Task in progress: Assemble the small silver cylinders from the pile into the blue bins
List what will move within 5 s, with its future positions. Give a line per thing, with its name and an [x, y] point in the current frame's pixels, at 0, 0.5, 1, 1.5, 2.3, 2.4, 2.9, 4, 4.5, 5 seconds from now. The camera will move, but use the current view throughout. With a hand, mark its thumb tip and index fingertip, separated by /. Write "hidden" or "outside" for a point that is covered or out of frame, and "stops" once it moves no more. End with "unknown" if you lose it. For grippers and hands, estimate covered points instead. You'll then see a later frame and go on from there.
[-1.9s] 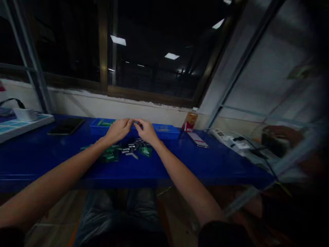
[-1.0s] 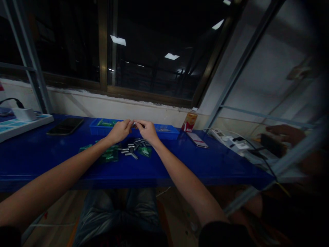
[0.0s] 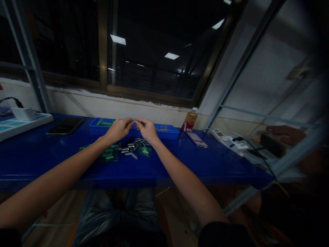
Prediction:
right hand: [135, 122]/[133, 120] [135, 122]/[132, 120] [134, 124]/[132, 124] [135, 123]/[133, 123] [136, 124]/[134, 127] [136, 122]/[134, 124] [136, 123]/[134, 129] stops

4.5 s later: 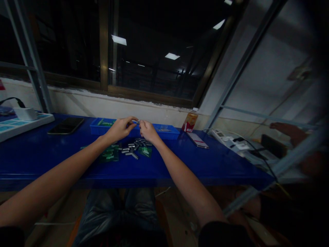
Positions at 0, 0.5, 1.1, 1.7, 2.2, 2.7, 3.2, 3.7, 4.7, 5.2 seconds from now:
left hand: [135, 125]/[138, 121] [133, 124]/[135, 124] [133, 123]/[133, 126] [131, 125]/[132, 128] [132, 123]/[133, 126] [133, 123]/[134, 122] [133, 125]/[136, 125] [131, 123]/[135, 122] [133, 123]/[133, 128] [132, 123]/[131, 128]
right hand: [139, 119]/[138, 128] [136, 122]/[135, 129] [136, 125]/[134, 128] [136, 127]/[134, 129] [135, 125]/[135, 131] [136, 124]/[135, 124] [138, 121]/[139, 128] [136, 124]/[136, 127] stops

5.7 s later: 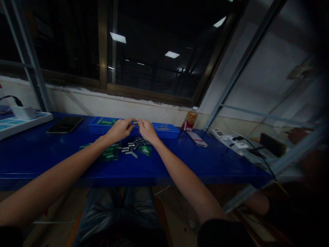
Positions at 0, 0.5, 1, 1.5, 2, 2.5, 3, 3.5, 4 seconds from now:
left hand: [134, 126]/[136, 122] [131, 127]/[130, 128] [131, 128]/[130, 131] [133, 122]/[133, 121] [134, 122]/[133, 124] [133, 122]/[133, 126] [134, 124]/[134, 127] [134, 122]/[133, 128] [133, 121]/[133, 124]
right hand: [138, 119]/[137, 126] [134, 125]/[134, 123] [134, 124]/[133, 126] [135, 121]/[136, 123] [136, 121]/[136, 126] [137, 122]/[137, 127] [137, 122]/[137, 129] [136, 121]/[135, 126] [134, 122]/[134, 122]

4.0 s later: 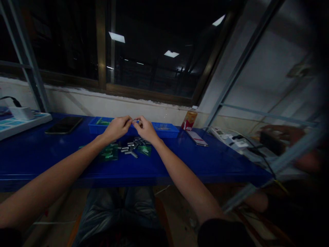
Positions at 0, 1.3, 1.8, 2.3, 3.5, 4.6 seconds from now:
small silver cylinder: [135, 120] [117, 137] [125, 129] [133, 122] [132, 126] [130, 125]
right hand: [133, 122]/[134, 122] [122, 139]/[119, 136] [123, 140]/[119, 137] [133, 125]/[134, 117] [133, 127]/[132, 127] [131, 125]/[131, 129]

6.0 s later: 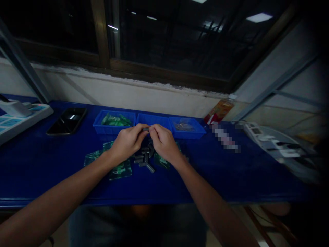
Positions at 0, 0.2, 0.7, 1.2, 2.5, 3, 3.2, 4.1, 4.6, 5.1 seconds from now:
small silver cylinder: [147, 129] [146, 131] [146, 130] [144, 130] [144, 131] [145, 131] [144, 132] [144, 130] [145, 129] [156, 123]
left hand: [146, 132]/[149, 128] [144, 130]/[143, 135] [144, 133]/[144, 128] [140, 128]/[141, 128] [142, 131]/[140, 133] [143, 134]/[144, 129] [143, 134]/[144, 129] [143, 131]/[142, 129] [141, 130]/[142, 127] [147, 148]/[145, 143]
right hand: [150, 129]/[148, 134] [148, 133]/[146, 128] [146, 127]/[146, 136] [143, 133]/[142, 130] [144, 133]/[144, 132] [147, 129]/[147, 134] [147, 130]/[147, 136] [145, 132]/[145, 132] [145, 133]/[145, 130] [156, 124]/[156, 124]

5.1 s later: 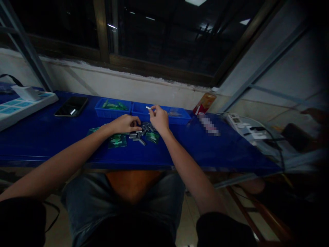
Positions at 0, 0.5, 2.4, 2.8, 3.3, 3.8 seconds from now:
small silver cylinder: hidden hidden [139, 129] [139, 129] [140, 129] [139, 113]
left hand: [140, 127]/[140, 125] [137, 126]/[140, 127] [139, 127]/[138, 128] [139, 127]/[138, 128] [139, 128]/[138, 128] [138, 119]/[139, 119]

